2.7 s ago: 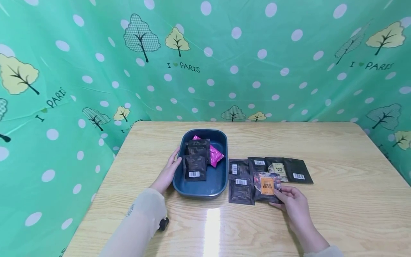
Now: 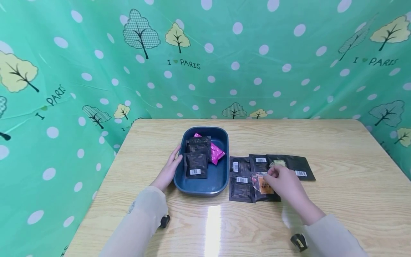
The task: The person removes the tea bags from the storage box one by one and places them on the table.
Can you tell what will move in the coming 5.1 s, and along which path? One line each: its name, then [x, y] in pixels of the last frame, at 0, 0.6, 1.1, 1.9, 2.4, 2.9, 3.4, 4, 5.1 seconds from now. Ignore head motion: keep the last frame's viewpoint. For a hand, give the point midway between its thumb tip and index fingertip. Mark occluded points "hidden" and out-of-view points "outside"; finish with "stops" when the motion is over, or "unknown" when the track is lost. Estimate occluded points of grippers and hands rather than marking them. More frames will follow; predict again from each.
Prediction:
black tea bag with barcode: [196, 165] [196, 165] [196, 165] [196, 165] [194, 166] [194, 165] [192, 162] [187, 157] [219, 157]
right hand: [266, 178] [239, 166] [212, 168] [199, 170] [198, 168] [196, 164] [195, 164] [194, 164] [230, 165]

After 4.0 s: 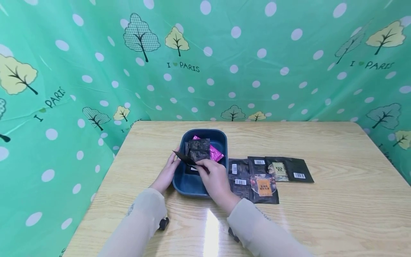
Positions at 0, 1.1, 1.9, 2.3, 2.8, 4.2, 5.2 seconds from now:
black tea bag with barcode: [186, 159] [218, 159] [249, 162] [265, 167] [283, 177] [288, 190] [289, 191]
right hand: [193, 165] [228, 166] [258, 167] [275, 172] [295, 182] [299, 200] [301, 198]

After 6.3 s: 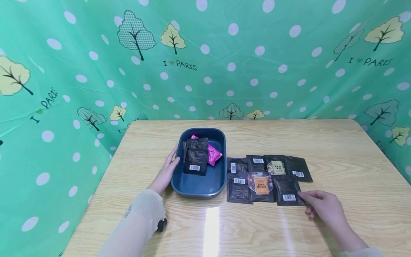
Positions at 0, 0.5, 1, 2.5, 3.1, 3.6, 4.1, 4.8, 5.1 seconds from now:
right hand: [300, 198] [300, 197] [303, 190] [252, 153] [224, 152] [207, 159] [200, 163] [197, 162] [196, 160]

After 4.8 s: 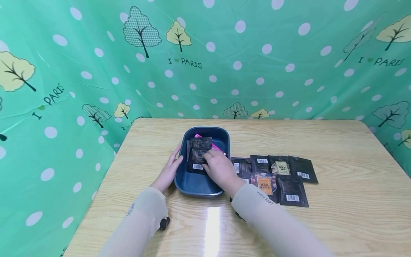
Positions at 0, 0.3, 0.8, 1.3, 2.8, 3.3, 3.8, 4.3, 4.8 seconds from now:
black tea bag with barcode: [198, 161] [198, 160] [198, 161] [198, 163] [199, 159] [210, 151] [238, 150] [263, 157] [288, 169]
right hand: [200, 161] [200, 159] [200, 158] [202, 160] [201, 158] [218, 154] [246, 155] [273, 165] [299, 177]

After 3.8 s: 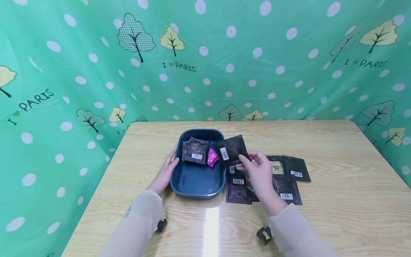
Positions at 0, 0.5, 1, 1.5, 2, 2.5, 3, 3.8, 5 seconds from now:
black tea bag with barcode: [232, 151] [257, 157] [281, 168] [300, 180] [304, 185] [304, 189] stops
right hand: [240, 155] [267, 164] [292, 175] [310, 186] [315, 193] [316, 195] [316, 195] [314, 193] [309, 190]

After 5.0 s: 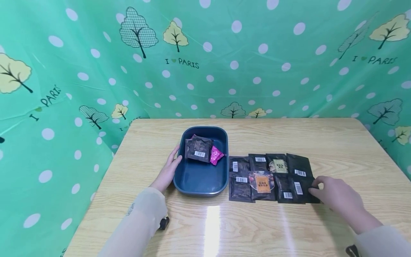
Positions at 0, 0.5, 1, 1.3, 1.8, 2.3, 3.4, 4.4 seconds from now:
right hand: [313, 190] [280, 171] [238, 155] [219, 153] [204, 158] [202, 157] [205, 156] [205, 153]

